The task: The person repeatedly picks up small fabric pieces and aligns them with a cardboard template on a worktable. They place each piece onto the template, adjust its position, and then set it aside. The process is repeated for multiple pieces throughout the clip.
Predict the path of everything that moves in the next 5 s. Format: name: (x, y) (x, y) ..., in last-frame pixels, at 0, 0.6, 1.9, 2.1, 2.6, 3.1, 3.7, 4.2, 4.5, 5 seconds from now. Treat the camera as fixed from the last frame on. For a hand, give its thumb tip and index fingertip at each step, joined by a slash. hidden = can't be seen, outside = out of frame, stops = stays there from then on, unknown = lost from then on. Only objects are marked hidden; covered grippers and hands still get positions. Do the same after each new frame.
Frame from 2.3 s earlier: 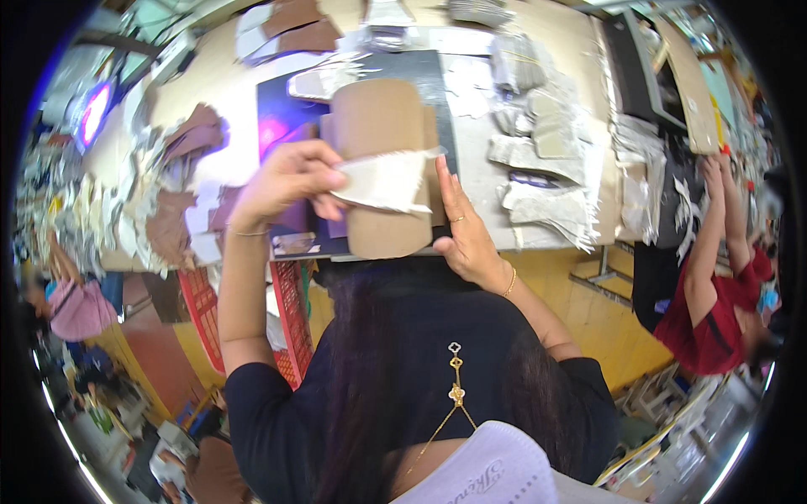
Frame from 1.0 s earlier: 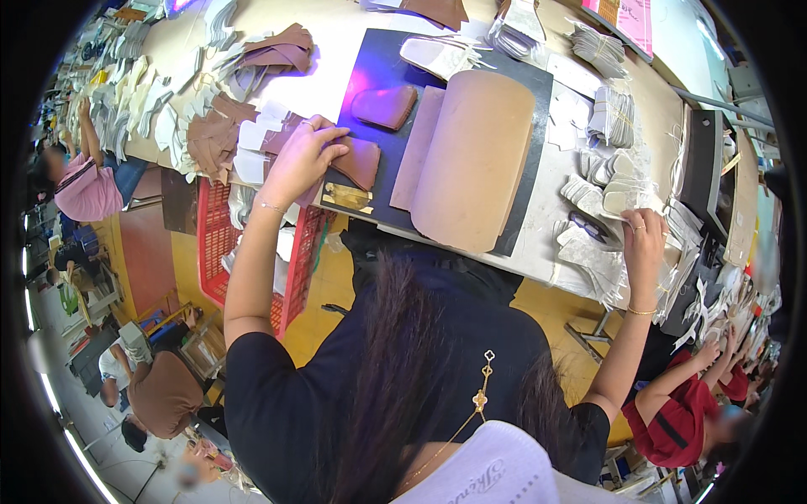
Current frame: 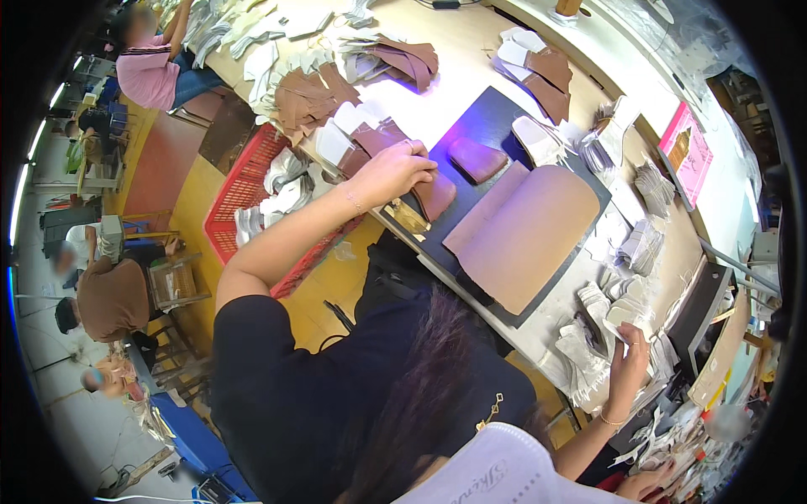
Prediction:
white fabric piece: (622, 321) (612, 320) (597, 265) (610, 266) (539, 262) (537, 258) (533, 253) (540, 246) (542, 253) (549, 136)
brown leather piece: (432, 192) (432, 192) (444, 185) (524, 256) (524, 238) (523, 239) (520, 256) hidden hidden hidden
left hand: (430, 180)/(434, 168) (428, 174)/(426, 162) (435, 185)/(424, 178) (517, 228)/(507, 223) (540, 203)/(510, 230) (541, 208)/(512, 235) (523, 234)/(506, 234) (516, 230)/(502, 229) (506, 216)/(496, 216) (509, 105)/(499, 105)
right hand: (623, 344)/(624, 333) (616, 336)/(619, 322) (600, 283)/(613, 269) (614, 286)/(616, 276) (556, 257)/(556, 259) (552, 254)/(554, 256) (548, 249)/(567, 248) (499, 287)/(534, 218) (512, 310)/(554, 257) (624, 328)/(634, 304)

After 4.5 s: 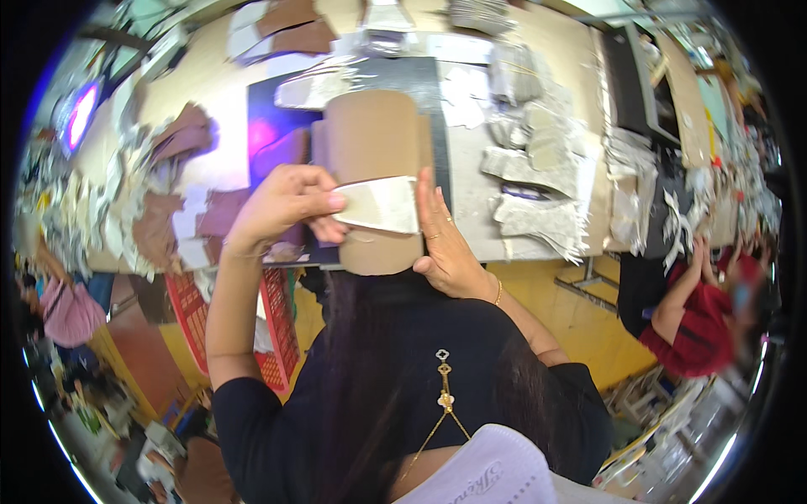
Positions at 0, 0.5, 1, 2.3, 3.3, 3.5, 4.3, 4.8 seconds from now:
white fabric piece: (378, 204) (313, 83) stops
white fabric piece: hidden hidden (553, 149) (575, 156) (515, 143) (446, 179) (395, 192) (390, 193)
brown leather piece: hidden (281, 223) (281, 223) (281, 223) (381, 218) (374, 197) (375, 202) (387, 199)
left hand: (336, 191)/(332, 197) (275, 87)/(271, 94) (269, 217)/(263, 195) (270, 216)/(270, 208) (329, 192)/(339, 178) (351, 168)/(352, 183) (353, 182)/(355, 189) (353, 186)/(348, 190)
right hand: (414, 265)/(418, 177) (568, 161)/(557, 134) (567, 159)/(559, 134) (582, 163)/(579, 153) (537, 138)/(542, 122) (477, 166)/(483, 161) (413, 170)/(422, 165) (410, 167)/(428, 131)

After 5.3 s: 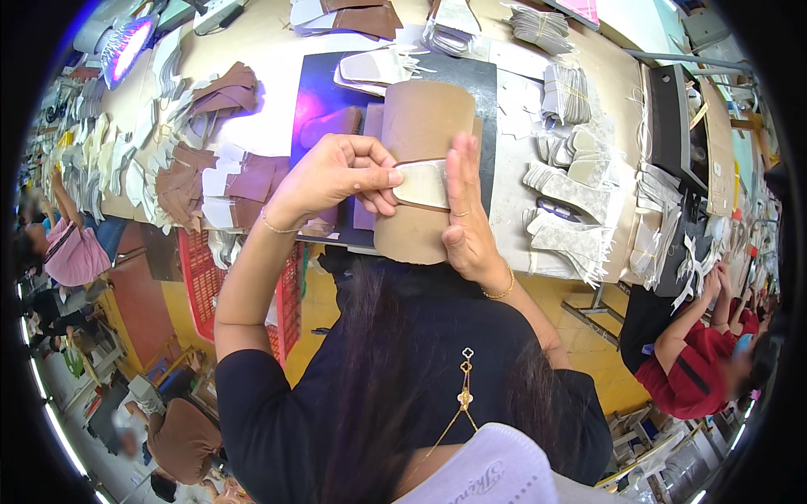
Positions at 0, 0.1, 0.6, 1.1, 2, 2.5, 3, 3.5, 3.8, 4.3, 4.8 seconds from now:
white fabric piece: (426, 183) (430, 183) (380, 62) stops
white fabric piece: hidden hidden hidden (595, 164) (629, 169) (584, 158) (444, 209) (438, 212) (436, 215) (429, 212) (426, 210)
brown leather piece: (330, 126) (330, 126) (330, 126) (330, 126) (339, 135) (396, 184) (411, 223) (409, 222) (416, 218) (427, 211) hidden
left hand: (397, 175)/(391, 175) (396, 173)/(390, 173) (339, 53)/(337, 57) (315, 134)/(311, 115) (320, 137)/(313, 134) (359, 168)/(352, 164) (395, 160)/(393, 190) (400, 164)/(399, 192) (403, 189)/(399, 195) (399, 201)/(391, 196) (389, 200)/(389, 194)
right hand: (446, 235)/(448, 146) (468, 233)/(468, 155) (599, 181)/(600, 156) (603, 184)/(609, 174) (630, 184)/(635, 182) (610, 175)/(611, 164) (477, 200)/(484, 198) (466, 201)/(473, 203) (464, 202)/(472, 203) (464, 197)/(480, 197) (403, 293)/(378, 220)

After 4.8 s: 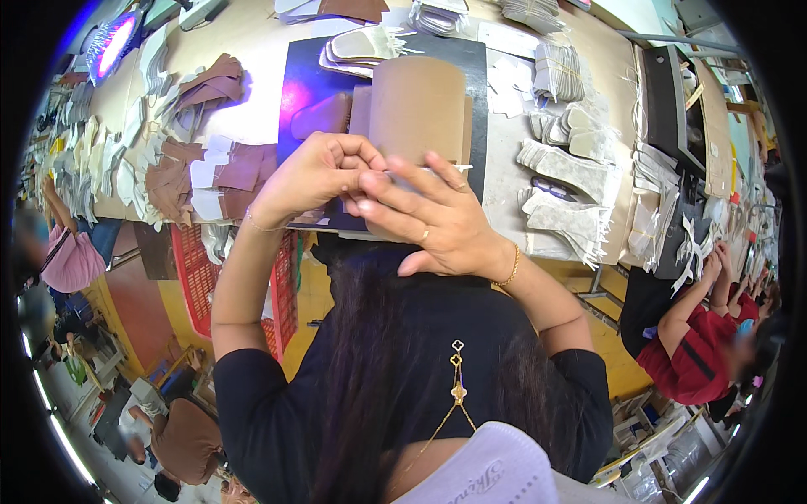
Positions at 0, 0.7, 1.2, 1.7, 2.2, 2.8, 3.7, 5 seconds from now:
white fabric piece: (416, 189) (363, 38) stops
white fabric piece: hidden hidden (588, 142) (588, 142) (590, 145) (593, 144) (448, 148) (429, 148)
brown leather piece: (323, 116) (323, 116) (323, 116) (323, 116) (323, 116) (306, 145) (411, 144) (424, 145)
left hand: (378, 180)/(377, 174) (320, 35)/(319, 37) (316, 113)/(311, 96) (317, 118)/(311, 106) (318, 119)/(318, 105) (302, 142)/(292, 133) (381, 91)/(382, 135) (398, 142)/(381, 145)
right hand: (395, 276)/(367, 201) (599, 155)/(599, 130) (603, 152)/(602, 126) (603, 153)/(606, 137) (607, 155)/(609, 150) (609, 153)/(607, 143) (479, 133)/(482, 117) (449, 130)/(470, 96)

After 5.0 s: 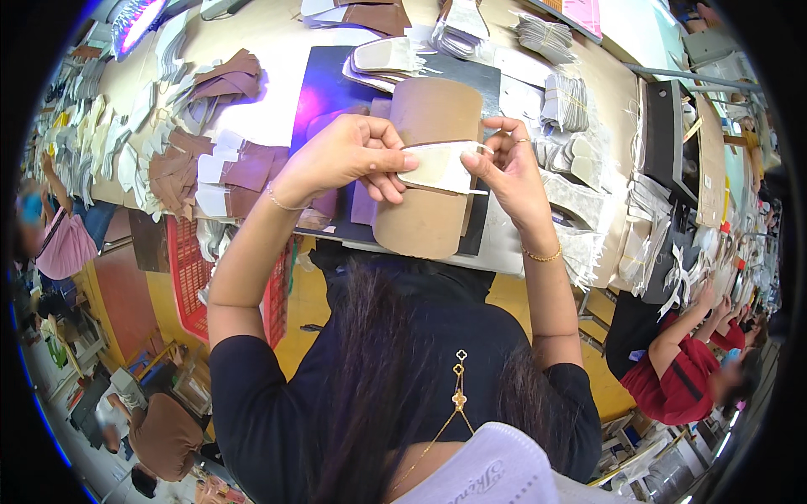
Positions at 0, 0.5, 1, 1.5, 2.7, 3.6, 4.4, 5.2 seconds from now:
white fabric piece: (440, 166) (427, 167) (435, 163) (399, 51) (386, 60) stops
white fabric piece: hidden hidden hidden (586, 169) (617, 175) (587, 159) (445, 180) (438, 179)
brown leather piece: (315, 190) (315, 190) (315, 190) (315, 190) (315, 190) (432, 188) (420, 176) (437, 182)
left hand: (415, 158)/(397, 160) (409, 154)/(397, 160) (408, 157)/(396, 155) (350, 61)/(355, 63) (294, 181)/(293, 173) (401, 161)/(393, 156) (394, 132)/(400, 165) (398, 167)/(393, 169)
right hand: (463, 152)/(484, 121) (411, 228)/(402, 140) (466, 215)/(481, 146) (601, 177)/(605, 156) (624, 178)/(629, 178) (611, 172)/(609, 157) (464, 164)/(464, 160) (438, 196)/(464, 124)

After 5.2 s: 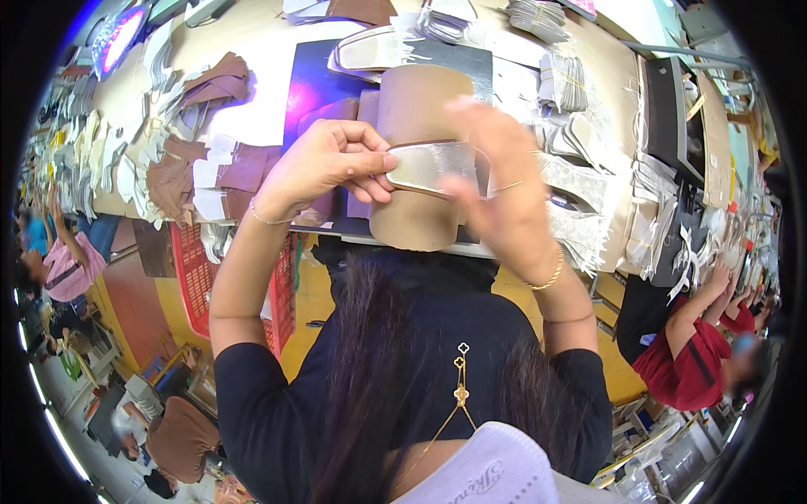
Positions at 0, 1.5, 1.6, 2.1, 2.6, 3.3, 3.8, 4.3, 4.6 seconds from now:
white fabric piece: (432, 168) (361, 48) stops
white fabric piece: hidden (585, 138) (585, 139) (589, 144) (628, 155) (477, 180) (446, 184) (437, 181) (438, 180)
brown leather piece: hidden (315, 190) (315, 190) (315, 190) (306, 196) (422, 180) (425, 184) (433, 185) (435, 184)
left hand: (388, 159)/(385, 161) (294, 185)/(291, 165) (298, 185)/(296, 164) (298, 180)/(293, 174) (283, 196)/(276, 197) (395, 140)/(392, 171) (395, 141)/(395, 175) (401, 172)/(393, 174) (399, 173)/(393, 173)
right hand: (430, 187)/(451, 110) (596, 151)/(602, 147) (595, 153)/(602, 152) (603, 152)/(605, 154) (640, 158)/(636, 158) (501, 165)/(503, 161) (463, 163)/(468, 167) (453, 168)/(468, 163) (457, 176)/(494, 113)

